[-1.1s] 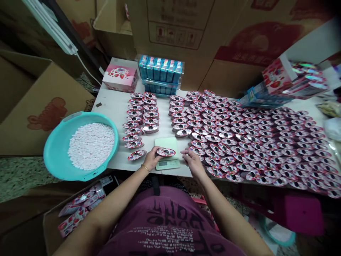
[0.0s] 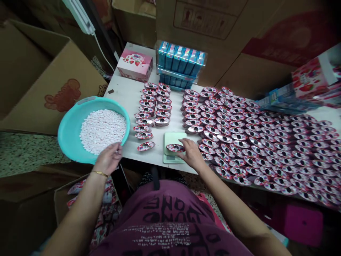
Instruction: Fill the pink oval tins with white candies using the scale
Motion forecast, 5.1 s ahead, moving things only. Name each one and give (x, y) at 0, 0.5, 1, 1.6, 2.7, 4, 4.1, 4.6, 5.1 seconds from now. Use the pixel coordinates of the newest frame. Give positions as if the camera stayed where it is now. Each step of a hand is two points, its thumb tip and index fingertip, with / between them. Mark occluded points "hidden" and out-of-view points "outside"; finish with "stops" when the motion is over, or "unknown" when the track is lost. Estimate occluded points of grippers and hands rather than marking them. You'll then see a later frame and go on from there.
pale green digital scale: (175, 148) (175, 148) (175, 148) (175, 148) (175, 147) (182, 151) stops
pink oval tin: (175, 148) (174, 145) (162, 152) (160, 138) (164, 127) stops
pink oval tin: (205, 156) (205, 156) (205, 156) (205, 156) (205, 156) (205, 156) (205, 156) (205, 156) (186, 146)
left hand: (121, 147)/(122, 145) (114, 139)/(110, 134) (163, 154)/(161, 144) (158, 143)/(154, 133) (168, 146)/(165, 137) unknown
right hand: (179, 154)/(179, 141) (175, 147)/(174, 139) (168, 145)/(164, 143) (169, 135)/(160, 132) (184, 154)/(186, 148) (202, 166)/(200, 162) (203, 167)/(200, 164) (199, 158)/(196, 155) (187, 143)/(188, 147)

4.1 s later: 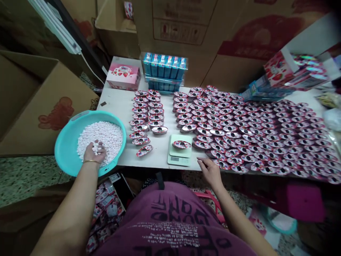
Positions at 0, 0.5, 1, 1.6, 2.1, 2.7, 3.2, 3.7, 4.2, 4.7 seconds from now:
pink oval tin: (181, 144) (181, 144) (183, 145) (180, 151) (181, 148) (181, 148) (182, 148) (181, 148) (183, 148) (157, 136)
left hand: (92, 142)/(98, 144) (91, 145)/(95, 144) (122, 143)/(116, 138) (179, 156)/(177, 147) (171, 153)/(167, 141) (180, 153)/(177, 136) (180, 156)/(179, 140) (179, 155)/(178, 140) (182, 155)/(184, 144) (156, 139)/(158, 133)
right hand: (200, 161)/(197, 159) (195, 154)/(193, 151) (182, 142)/(184, 146) (190, 142)/(186, 143) (205, 150)/(206, 149) (205, 151)/(204, 148) (201, 148)/(199, 147) (192, 147)/(191, 145) (204, 152)/(204, 147) (201, 150)/(200, 151)

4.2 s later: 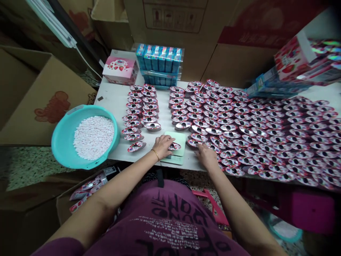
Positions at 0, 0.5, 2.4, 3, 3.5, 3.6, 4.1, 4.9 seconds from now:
pink oval tin: (173, 146) (147, 133) stops
pink oval tin: (196, 144) (189, 143) (177, 142) (175, 161) (176, 150) (176, 148) (173, 145) (172, 145)
left hand: (172, 153)/(175, 142) (146, 136)/(149, 130) (174, 147)/(176, 140) (180, 155)/(178, 158) (174, 157)/(176, 149) (174, 154)/(176, 146) (151, 145)/(151, 143) (151, 153)/(150, 152)
right hand: (196, 152)/(197, 146) (191, 150)/(190, 150) (198, 155)/(197, 154) (179, 142)/(171, 150) (182, 140)/(179, 143) (188, 138)/(185, 141) (196, 152)/(196, 149) (177, 147)/(174, 145)

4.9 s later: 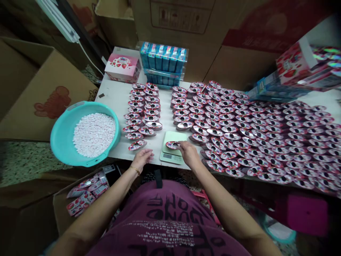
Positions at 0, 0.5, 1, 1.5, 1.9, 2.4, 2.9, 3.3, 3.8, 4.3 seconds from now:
pink oval tin: (174, 145) (174, 145) (176, 145) (139, 150) (136, 146) stops
pink oval tin: (200, 138) (200, 138) (200, 138) (198, 138) (195, 141) (178, 144) (178, 144) (179, 144) (167, 145) (139, 150)
pink oval tin: (137, 145) (137, 145) (137, 145) (130, 142) (124, 141) stops
left hand: (152, 152)/(152, 151) (151, 152)/(150, 149) (173, 149)/(176, 142) (137, 154)/(140, 146) (132, 152)/(131, 144) (138, 152)/(134, 143) (170, 148)/(170, 138) (173, 151)/(174, 139) (166, 151)/(166, 144) (141, 155)/(140, 144)
right hand: (179, 147)/(176, 145) (195, 151)/(192, 149) (197, 157)/(194, 156) (199, 145)/(199, 144) (199, 148)/(196, 147) (176, 162)/(173, 162) (193, 161)/(191, 157) (190, 148)/(187, 148) (189, 146)/(186, 145) (188, 129)/(185, 127)

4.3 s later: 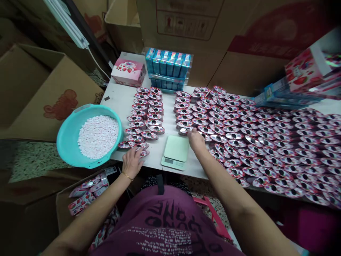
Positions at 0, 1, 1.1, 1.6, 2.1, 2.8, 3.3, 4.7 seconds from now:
pink oval tin: (187, 131) (178, 150) (178, 150) (177, 151) (177, 151) (176, 151) (175, 151) (150, 141)
left hand: (143, 159)/(142, 148) (160, 165)/(163, 170) (160, 166)/(163, 171) (149, 154)/(151, 154) (111, 141)/(109, 138) (93, 141)/(94, 142) (94, 143)/(93, 142) (93, 145)/(91, 140)
right hand: (191, 134)/(188, 132) (156, 176)/(154, 176) (156, 177)/(153, 178) (179, 154)/(174, 151) (190, 149)/(187, 148) (181, 155)/(179, 153) (176, 148)/(175, 144) (201, 141)/(203, 141)

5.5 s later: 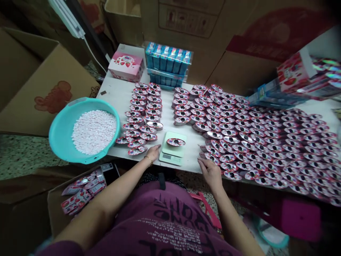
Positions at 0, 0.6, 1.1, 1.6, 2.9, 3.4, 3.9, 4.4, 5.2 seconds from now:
pale green digital scale: (173, 149) (187, 147) stops
pink oval tin: (175, 142) (175, 142) (188, 141) stops
left hand: (161, 151)/(163, 145) (174, 150)/(175, 146) (163, 159)/(163, 156) (164, 153)/(172, 155) (107, 136)/(102, 133) (102, 139)/(100, 139) (164, 146)/(164, 144) (188, 142)/(188, 140) (163, 149)/(165, 148)
right hand: (200, 162)/(197, 160) (207, 164)/(201, 161) (194, 143)/(188, 142) (167, 167)/(163, 163) (215, 147)/(211, 144) (203, 146)/(200, 143) (166, 150)/(164, 143) (192, 144)/(190, 142) (203, 143)/(201, 141)

